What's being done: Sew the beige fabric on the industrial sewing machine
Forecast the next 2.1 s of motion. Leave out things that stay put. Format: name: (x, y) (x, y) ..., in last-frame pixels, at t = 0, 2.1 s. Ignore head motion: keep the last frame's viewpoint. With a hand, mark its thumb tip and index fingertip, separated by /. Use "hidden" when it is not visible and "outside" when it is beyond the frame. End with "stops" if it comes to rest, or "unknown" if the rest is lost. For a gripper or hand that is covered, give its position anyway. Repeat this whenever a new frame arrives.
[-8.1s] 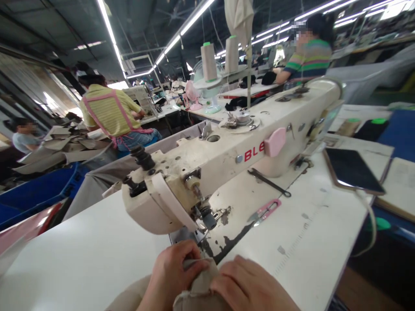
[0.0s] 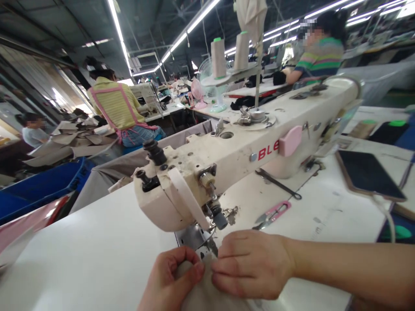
beige fabric piece: (207, 295) (211, 265)
right hand: (227, 290)/(217, 282) (217, 246)/(217, 249)

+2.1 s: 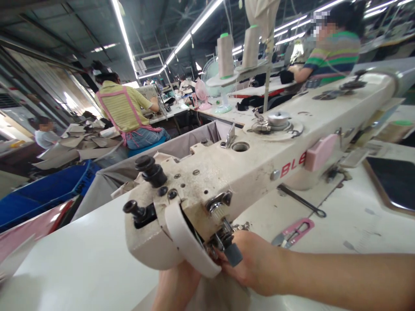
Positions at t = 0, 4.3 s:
beige fabric piece: (219, 295) (135, 301)
right hand: (226, 270)/(226, 274) (230, 279)/(222, 274)

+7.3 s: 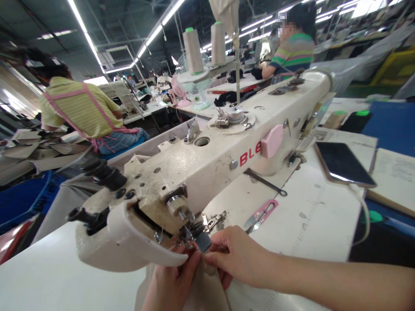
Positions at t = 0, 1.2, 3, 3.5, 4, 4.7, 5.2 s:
beige fabric piece: (204, 294) (169, 302) outside (171, 290) (160, 280) (169, 278) (179, 287)
left hand: (199, 253)/(197, 257) (196, 298)/(200, 279) unknown

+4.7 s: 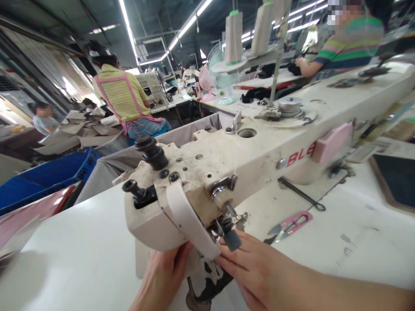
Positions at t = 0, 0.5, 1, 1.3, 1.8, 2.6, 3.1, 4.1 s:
beige fabric piece: (185, 263) (199, 276) (219, 289) (216, 291) (206, 299) (206, 280) (153, 287) (145, 276)
right hand: (239, 288)/(212, 264) outside (223, 260)/(235, 271) (230, 272)/(234, 274) (225, 294)/(211, 257) (223, 275)/(212, 259) (241, 287)/(227, 278) (233, 285)/(218, 269)

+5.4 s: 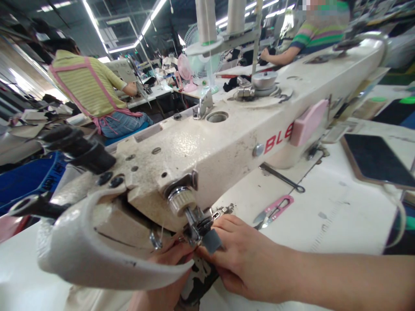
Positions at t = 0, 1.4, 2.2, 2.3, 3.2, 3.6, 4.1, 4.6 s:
beige fabric piece: (110, 299) (116, 296) (111, 299) (115, 299) (120, 294) (119, 298) (117, 294) (117, 295)
left hand: (184, 251)/(197, 252) (186, 250)/(194, 245) (189, 250)/(195, 249) (189, 252)/(196, 249) (191, 252)/(198, 246) (187, 248)/(192, 250) (186, 251)/(191, 247) (186, 248)/(188, 248)
right hand: (219, 277)/(200, 255) (228, 261)/(211, 260) (220, 272)/(202, 256) (219, 272)/(202, 256) (223, 256)/(205, 254) (222, 254)/(205, 248) stops

